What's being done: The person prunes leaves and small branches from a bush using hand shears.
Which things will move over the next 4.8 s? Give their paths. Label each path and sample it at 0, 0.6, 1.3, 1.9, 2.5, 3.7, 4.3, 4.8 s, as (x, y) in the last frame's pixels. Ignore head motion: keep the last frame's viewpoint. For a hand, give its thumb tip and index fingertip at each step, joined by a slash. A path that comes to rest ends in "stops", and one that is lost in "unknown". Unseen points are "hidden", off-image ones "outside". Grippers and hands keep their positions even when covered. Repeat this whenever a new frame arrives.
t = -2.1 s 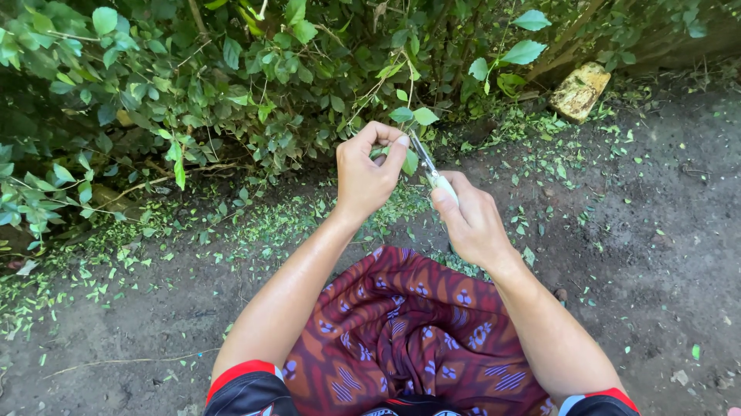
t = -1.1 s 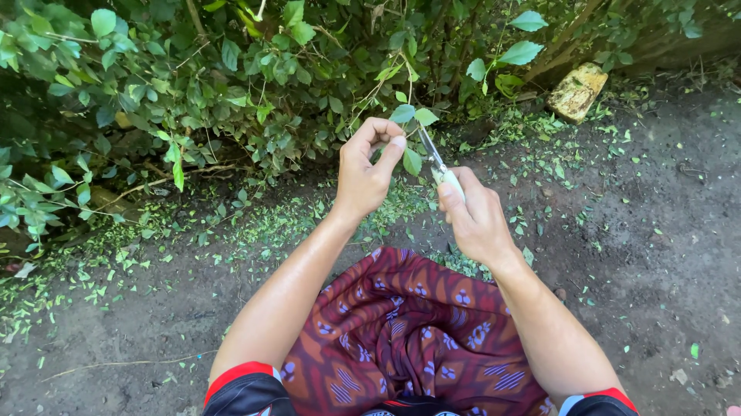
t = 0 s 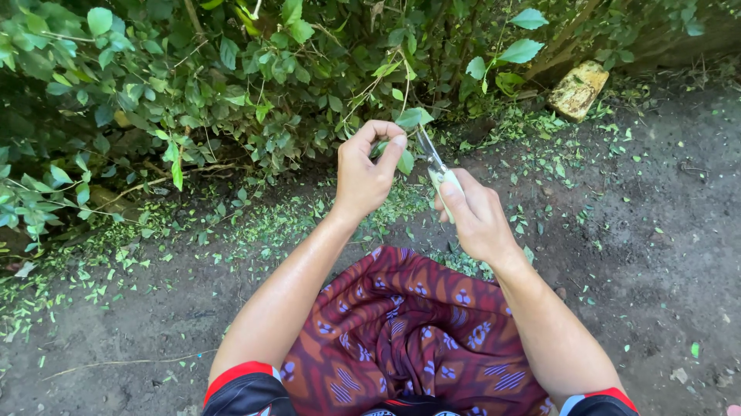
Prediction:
thin leafy branch: (402, 127) (400, 126) (402, 129) (401, 128) (402, 129) (397, 137) (399, 144) (396, 145)
left hand: (400, 139)/(400, 136) (398, 136)/(398, 135) (402, 138)/(400, 137) (402, 140)/(402, 139) (403, 139)/(402, 136) (396, 141)/(404, 131) (403, 150)/(408, 149) (406, 154)/(405, 155)
right hand: (447, 180)/(438, 192) (454, 178)/(434, 187) (449, 181)/(432, 195) (456, 175)/(444, 194) (446, 184)/(431, 196) (454, 175)/(445, 192) stops

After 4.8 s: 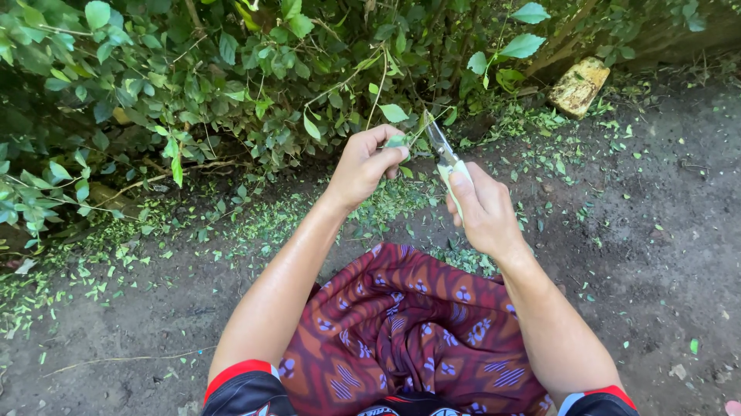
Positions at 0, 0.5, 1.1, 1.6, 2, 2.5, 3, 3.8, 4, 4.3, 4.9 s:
pruning shears with pale green handles: (450, 163) (453, 164) (455, 162) (458, 161) (454, 173) (467, 159) (474, 147) (488, 141) (455, 160) stops
thin leafy branch: (396, 142) (401, 146) (398, 145) (389, 143) (371, 135) (382, 146) (390, 152) (394, 135) (382, 123) stops
left hand: (405, 151)/(404, 152) (414, 160)/(408, 160) (423, 167)/(414, 159) (411, 146)/(380, 158) (384, 121)/(364, 147) (402, 145)/(386, 155) (413, 155)/(410, 151) (408, 151)/(404, 152) (391, 135)/(391, 136) (394, 139)/(392, 144) (399, 138)/(394, 146)
right hand: (456, 171)/(447, 184) (458, 172)/(446, 176) (461, 173)/(449, 174) (469, 170)/(450, 178) (451, 214)/(425, 175) (453, 202)/(433, 175) (436, 188)/(439, 162) (475, 164)/(468, 146) (451, 183)/(453, 165) (443, 183)/(448, 161) (443, 181)/(449, 159)

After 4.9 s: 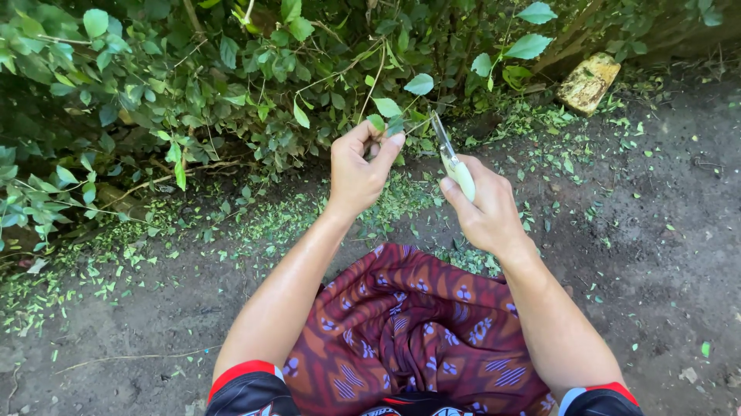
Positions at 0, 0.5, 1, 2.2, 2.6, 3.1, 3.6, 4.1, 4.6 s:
pruning shears with pale green handles: (453, 161) (456, 162) (447, 164) (448, 166) (447, 167) (446, 168) (447, 165) (465, 155) (465, 153)
left hand: (399, 138)/(394, 146) (404, 138)/(399, 145) (400, 137)/(393, 147) (401, 136)/(393, 148) (402, 136)/(394, 147) (403, 135)/(392, 149) (403, 135)/(394, 148) (392, 134)/(398, 123) (394, 145)/(381, 150)
right hand: (445, 181)/(451, 159) (449, 178)/(459, 179) (443, 187)/(444, 180) (444, 183)/(453, 185) (442, 190)/(442, 183) (441, 190)/(443, 185) (441, 183)/(452, 187) (465, 171)/(454, 172) (465, 175)/(471, 154)

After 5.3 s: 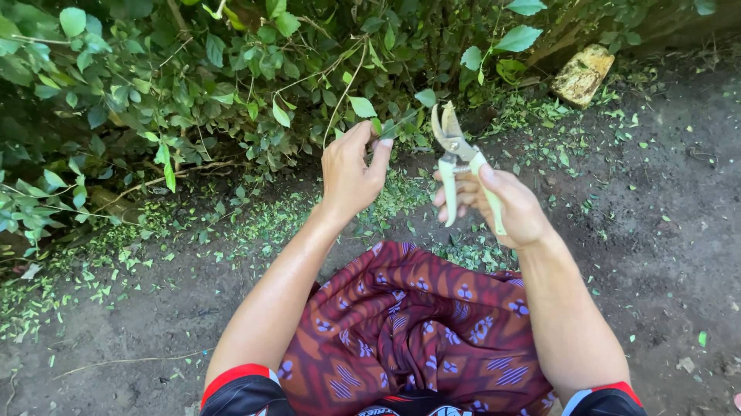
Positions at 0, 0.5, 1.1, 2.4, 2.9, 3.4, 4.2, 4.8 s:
pruning shears with pale green handles: (461, 159) (443, 163) (443, 168) (443, 162) (445, 160) (437, 174) (445, 160) (431, 183)
right hand: (484, 168)/(440, 174) (471, 170)/(416, 180) (461, 171)/(431, 190) (466, 170)/(417, 175) (468, 169)/(422, 176) (456, 178)/(423, 194) (467, 170)/(422, 170) (449, 187)/(420, 202)

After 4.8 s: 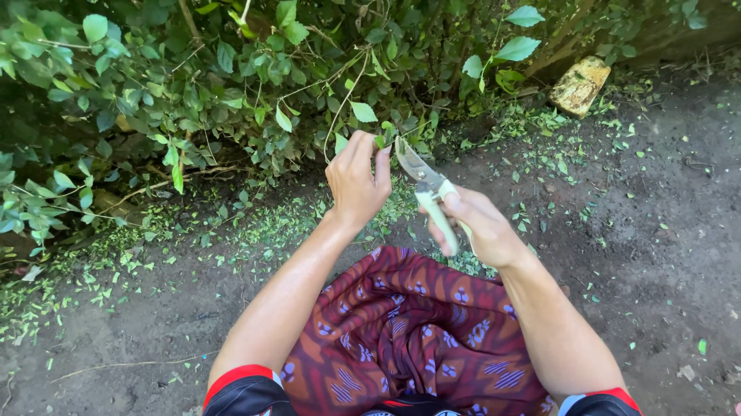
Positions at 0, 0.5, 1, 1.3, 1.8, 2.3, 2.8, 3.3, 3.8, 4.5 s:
pruning shears with pale green handles: (434, 191) (448, 170) (452, 167) (456, 171) (452, 170) (452, 170) (455, 168) (452, 179) (450, 174) (461, 167)
right hand: (452, 194)/(423, 209) (471, 182)/(425, 180) (475, 177)/(428, 179) (479, 176)/(444, 195) (476, 183)/(430, 179) (476, 179)/(426, 183) (481, 176)/(429, 182) (476, 182)/(439, 202) (477, 186)/(428, 190) (488, 175)/(437, 183)

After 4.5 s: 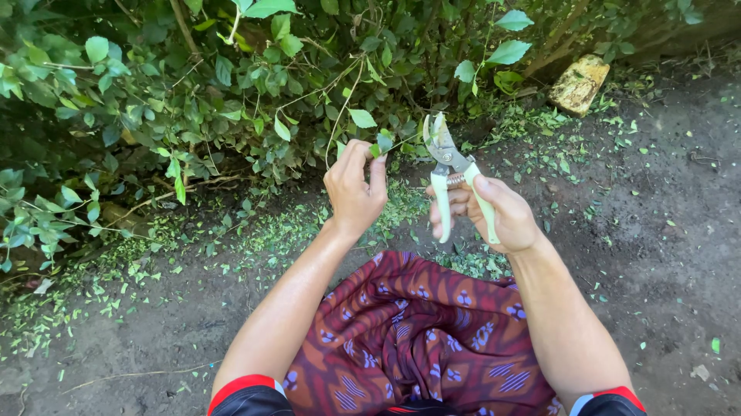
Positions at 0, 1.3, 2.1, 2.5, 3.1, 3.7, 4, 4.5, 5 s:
right hand: (480, 178)/(432, 188) (493, 168)/(454, 189) (454, 187)/(454, 169) (457, 184)/(456, 181) (460, 183)/(458, 182) (468, 175)/(467, 186) (460, 189)/(461, 169) (459, 185)/(460, 176) (459, 184)/(457, 182)

